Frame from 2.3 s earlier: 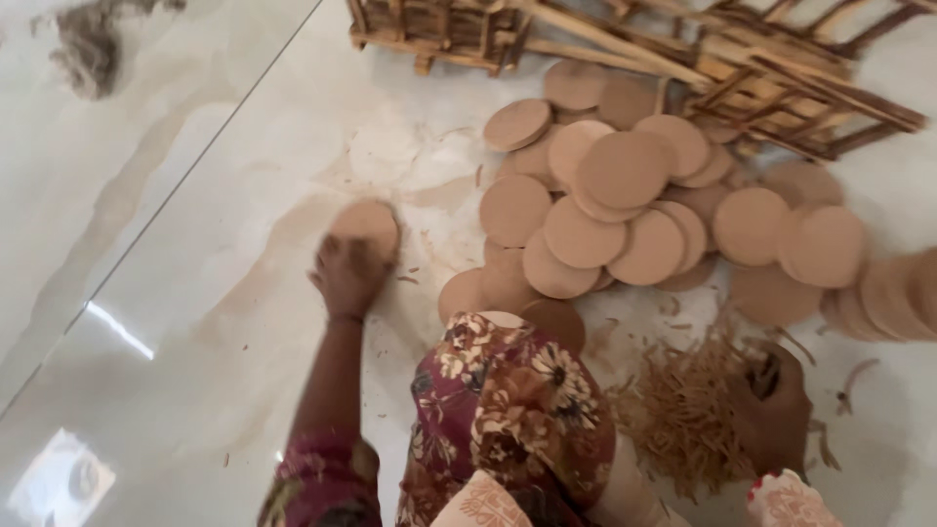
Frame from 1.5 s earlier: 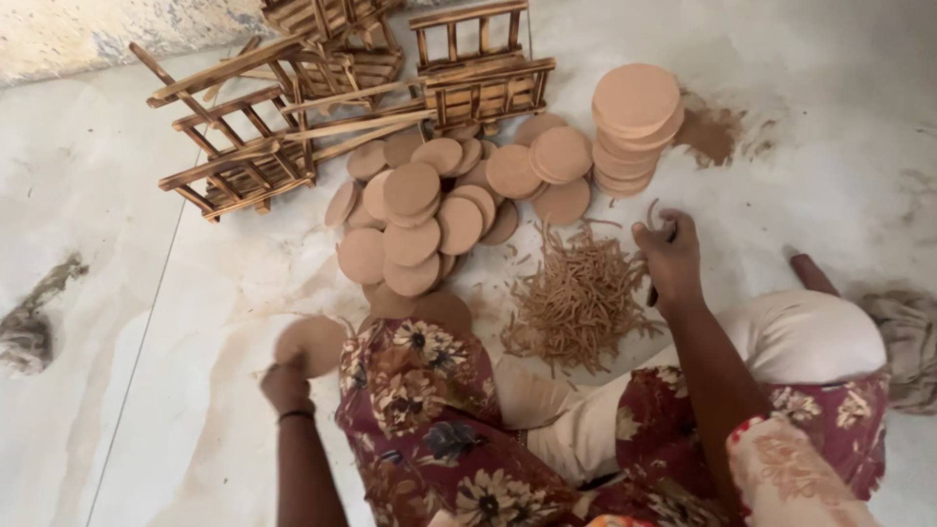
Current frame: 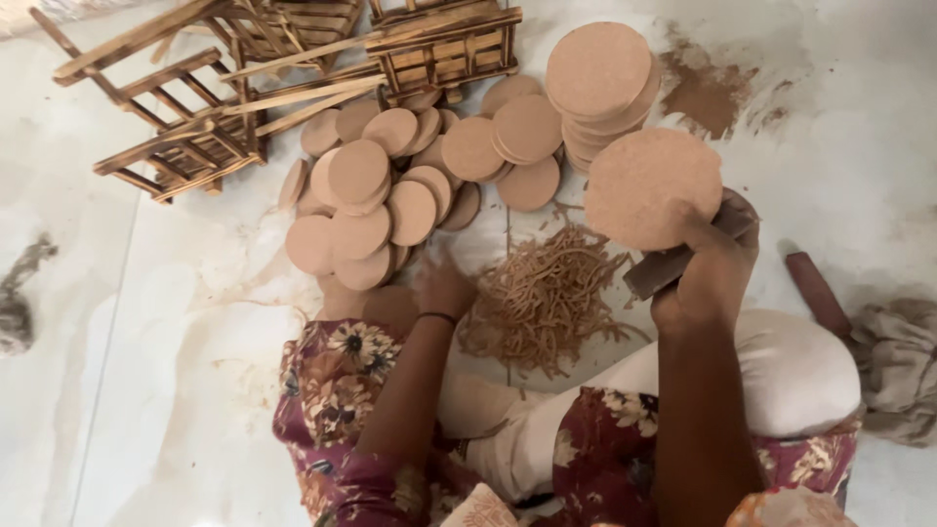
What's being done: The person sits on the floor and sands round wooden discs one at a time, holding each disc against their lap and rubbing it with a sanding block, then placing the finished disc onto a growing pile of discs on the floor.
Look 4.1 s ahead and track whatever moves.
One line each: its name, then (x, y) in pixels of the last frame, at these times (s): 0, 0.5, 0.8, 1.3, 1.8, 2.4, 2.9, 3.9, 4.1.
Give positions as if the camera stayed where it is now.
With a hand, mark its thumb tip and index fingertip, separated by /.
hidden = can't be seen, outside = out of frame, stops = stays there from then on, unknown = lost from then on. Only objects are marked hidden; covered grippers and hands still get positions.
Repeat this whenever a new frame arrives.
round wooden disc: (653, 189) (655, 193) (623, 192) (628, 198) (651, 188) (641, 185) (636, 185) (744, 187) (740, 188)
dark sanding block: (688, 249) (693, 251) (667, 249) (675, 259) (695, 254) (685, 243) (684, 243) (765, 269) (764, 270)
pile of wood shavings: (548, 297) (559, 285) (559, 289) (555, 284) (581, 271) (567, 268) (570, 273) (609, 267) (609, 271)
left hand: (491, 280)/(451, 242) (535, 289)/(521, 284) (548, 336)/(539, 329) (585, 317)/(574, 248) (566, 250)/(566, 232) (584, 312)/(531, 271) (562, 373)/(571, 370) (619, 232)/(603, 207) (630, 248)/(637, 233)
right hand: (679, 211)/(709, 195) (681, 215)/(710, 197) (661, 207)/(695, 181) (670, 213)/(700, 189) (689, 208)/(716, 187) (680, 204)/(709, 182) (680, 207)/(705, 181) (786, 207)/(789, 176) (790, 207)/(792, 178)

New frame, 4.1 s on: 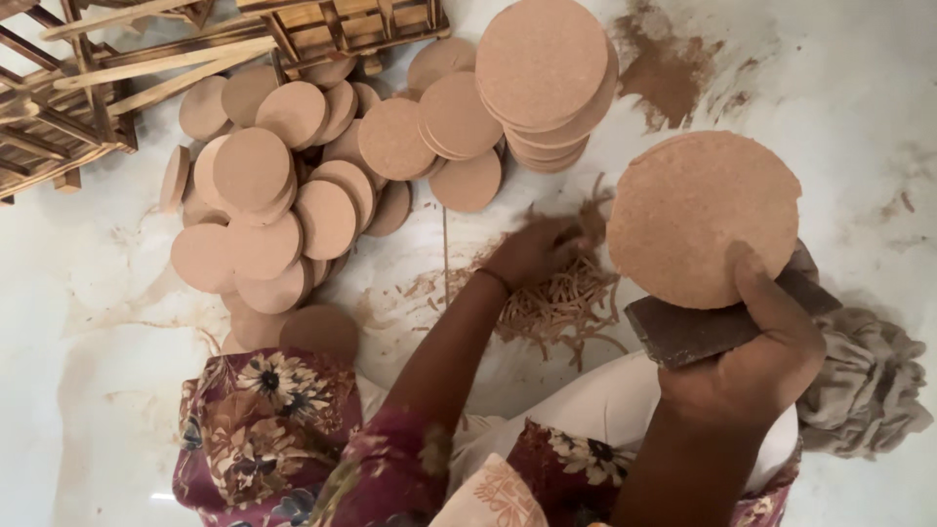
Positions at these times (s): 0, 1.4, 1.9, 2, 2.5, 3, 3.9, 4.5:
round wooden disc: (703, 220) (475, 298) (483, 307) (463, 296) (473, 313) (465, 310) (472, 303) (474, 309)
dark sanding block: (725, 319) (557, 284) (534, 284) (532, 267) (532, 268) (498, 289) (524, 273) (532, 292)
pile of wood shavings: (556, 281) (462, 319) stops
left hand: (579, 244)/(587, 223) (466, 293)/(462, 278) (473, 296)/(471, 283) (456, 291)/(457, 276) (478, 306)/(472, 287) (463, 300)/(458, 282) (458, 288)/(455, 269) (468, 306)/(470, 285)
right hand: (759, 256)/(760, 207) (519, 283)/(536, 235) (540, 226)/(513, 233) (505, 257)/(511, 229) (506, 263)/(506, 231) (494, 304)/(485, 252) (507, 283)/(500, 247) (503, 258)/(506, 258)

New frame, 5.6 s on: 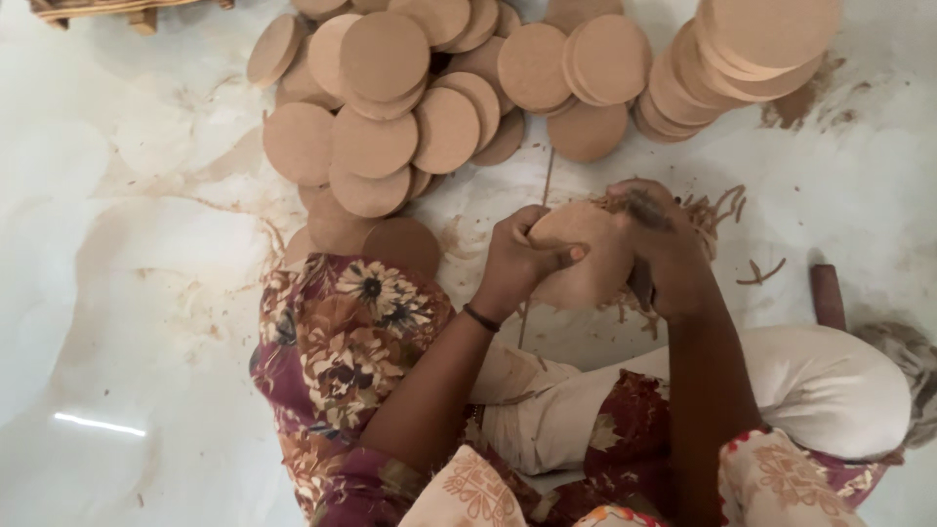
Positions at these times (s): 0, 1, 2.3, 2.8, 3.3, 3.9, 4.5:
round wooden disc: (580, 255) (590, 272) (565, 245) (567, 242) (564, 215) (588, 230) (626, 218)
dark sanding block: (644, 234) (644, 251) (625, 232) (651, 221) (686, 239) (638, 264) (706, 204)
left hand: (580, 249)/(569, 230) (583, 258)/(577, 241) (543, 237)/(546, 218) (534, 219)/(546, 205) (540, 217)/(533, 199) (569, 227)/(564, 204) (587, 226)/(570, 200)
right hand: (633, 211)/(622, 189) (661, 182)/(618, 202) (603, 218)/(621, 201) (635, 197)/(640, 198) (671, 202)/(677, 191) (655, 193)/(623, 191) (665, 208)/(700, 177)

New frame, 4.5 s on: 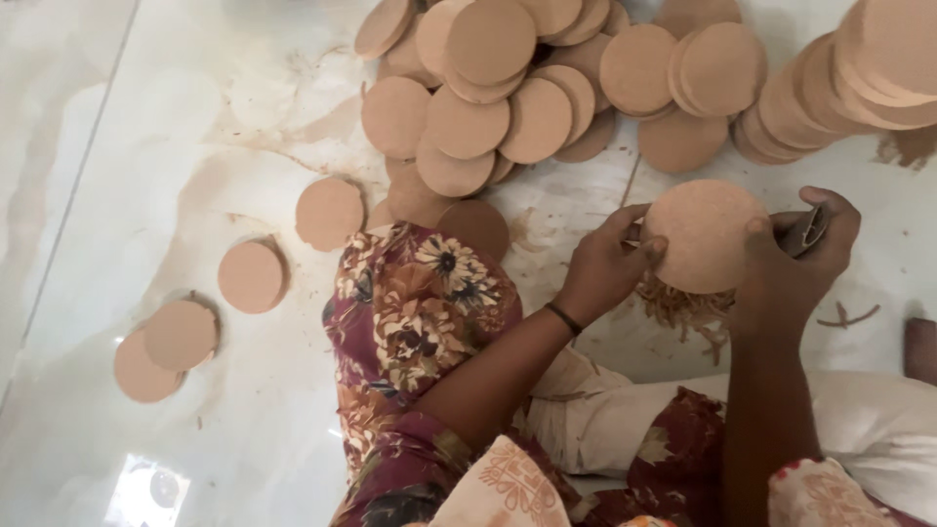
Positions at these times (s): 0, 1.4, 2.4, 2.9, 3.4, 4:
round wooden disc: (706, 236) (640, 198) (656, 256) (668, 219) (654, 261) (638, 221)
dark sanding block: (799, 234) (774, 261) (703, 246) (750, 244) (707, 259) (690, 263)
left hand: (662, 238)/(648, 209) (618, 221)/(617, 197) (637, 262)/(651, 241) (660, 261)/(656, 243) (656, 271)/(646, 251) (621, 228)/(616, 209)
right hand: (751, 232)/(798, 204) (839, 219)/(799, 218) (685, 246)/(734, 188) (724, 230)/(734, 188) (682, 259)/(708, 211) (663, 254)/(681, 218)

